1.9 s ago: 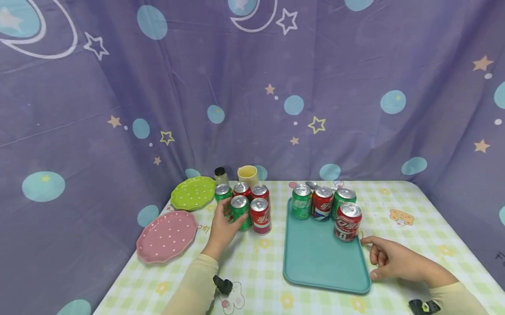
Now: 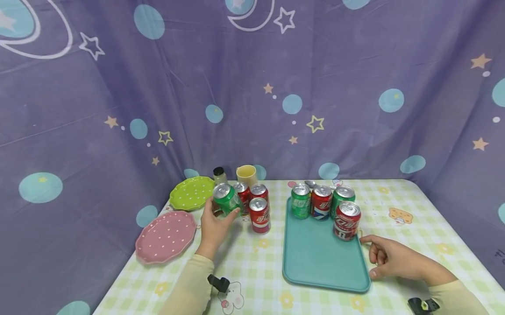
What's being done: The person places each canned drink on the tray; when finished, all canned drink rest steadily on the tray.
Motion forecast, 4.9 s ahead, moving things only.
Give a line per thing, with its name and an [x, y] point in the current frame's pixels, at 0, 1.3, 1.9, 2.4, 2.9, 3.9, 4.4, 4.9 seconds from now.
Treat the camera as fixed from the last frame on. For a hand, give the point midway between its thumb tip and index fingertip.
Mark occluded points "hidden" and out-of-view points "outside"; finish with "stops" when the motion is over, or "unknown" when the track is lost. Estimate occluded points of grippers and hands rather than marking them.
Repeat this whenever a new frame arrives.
green soda can: [228, 200] [304, 213] [319, 217] [323, 218] stops
left hand: [224, 202] [299, 213] [315, 217] [318, 218] [318, 218] [279, 202] [253, 209] [254, 214]

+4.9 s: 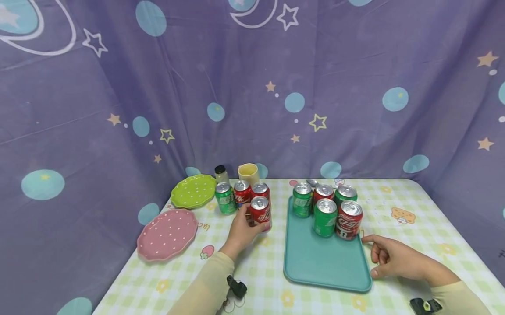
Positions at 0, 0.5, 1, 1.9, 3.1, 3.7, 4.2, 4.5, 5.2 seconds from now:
red cola can with purple band: [261, 214] [261, 214] [260, 213] [259, 205] [303, 215] stops
left hand: [256, 213] [256, 214] [256, 213] [255, 205] [298, 215] [297, 214] [297, 214] [290, 208] [215, 181]

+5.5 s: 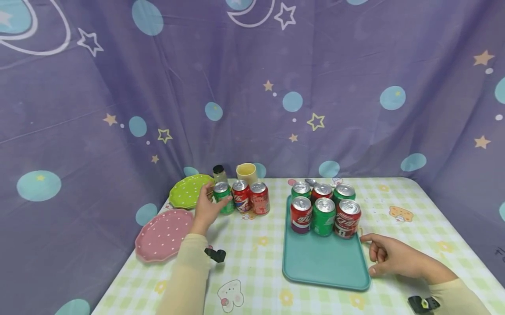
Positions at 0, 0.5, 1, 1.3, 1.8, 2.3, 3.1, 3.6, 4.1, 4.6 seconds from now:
light green soda can: [224, 199] [224, 198] [223, 198] [215, 193] [204, 177] [232, 176] [287, 201] [322, 226] [345, 238] [351, 241]
left hand: [215, 189] [218, 196] [217, 196] [210, 192] [201, 177] [228, 175] [283, 201] [319, 224] [340, 234] [346, 236]

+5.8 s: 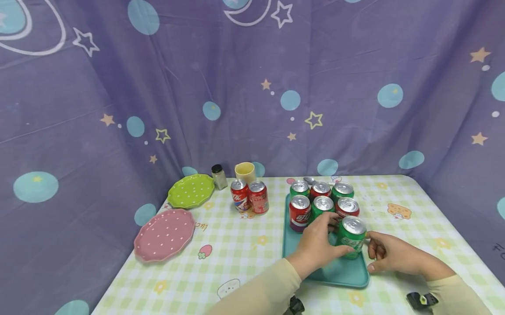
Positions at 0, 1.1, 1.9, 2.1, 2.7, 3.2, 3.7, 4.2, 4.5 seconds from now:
red cola can with blue and white print: [241, 196] [241, 196] [239, 196] [239, 196] [239, 196] [226, 184] [216, 168] [262, 183] [294, 203]
left hand: [340, 231] [227, 188] [235, 195] [235, 195] [235, 195] [221, 185] [212, 170] [257, 185] [290, 204]

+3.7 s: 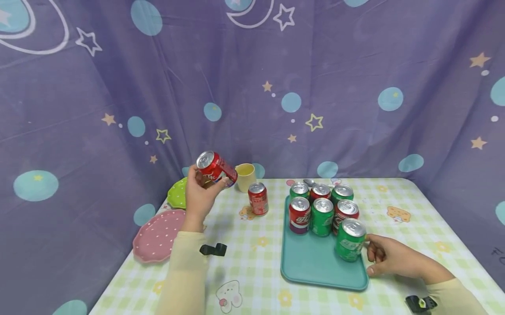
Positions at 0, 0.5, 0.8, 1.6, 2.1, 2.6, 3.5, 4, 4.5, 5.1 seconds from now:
red cola can with blue and white print: [217, 169] [263, 185] [295, 205] [323, 237] stops
left hand: [212, 171] [258, 187] [290, 205] [318, 237] [318, 237] [318, 236] [315, 231] [273, 190] [250, 189] [254, 196]

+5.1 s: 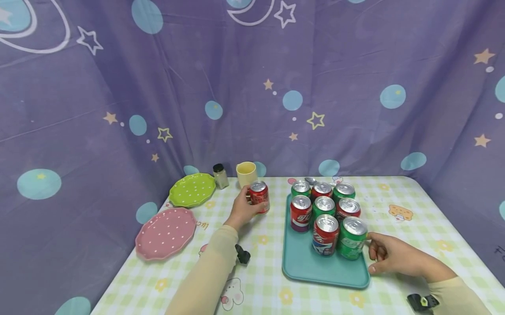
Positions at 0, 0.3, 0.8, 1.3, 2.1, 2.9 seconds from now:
red and coral cola can: [260, 198] [259, 199] [263, 207] [284, 226] [301, 233] hidden
left hand: [255, 194] [255, 196] [258, 205] [280, 223] [295, 229] unknown

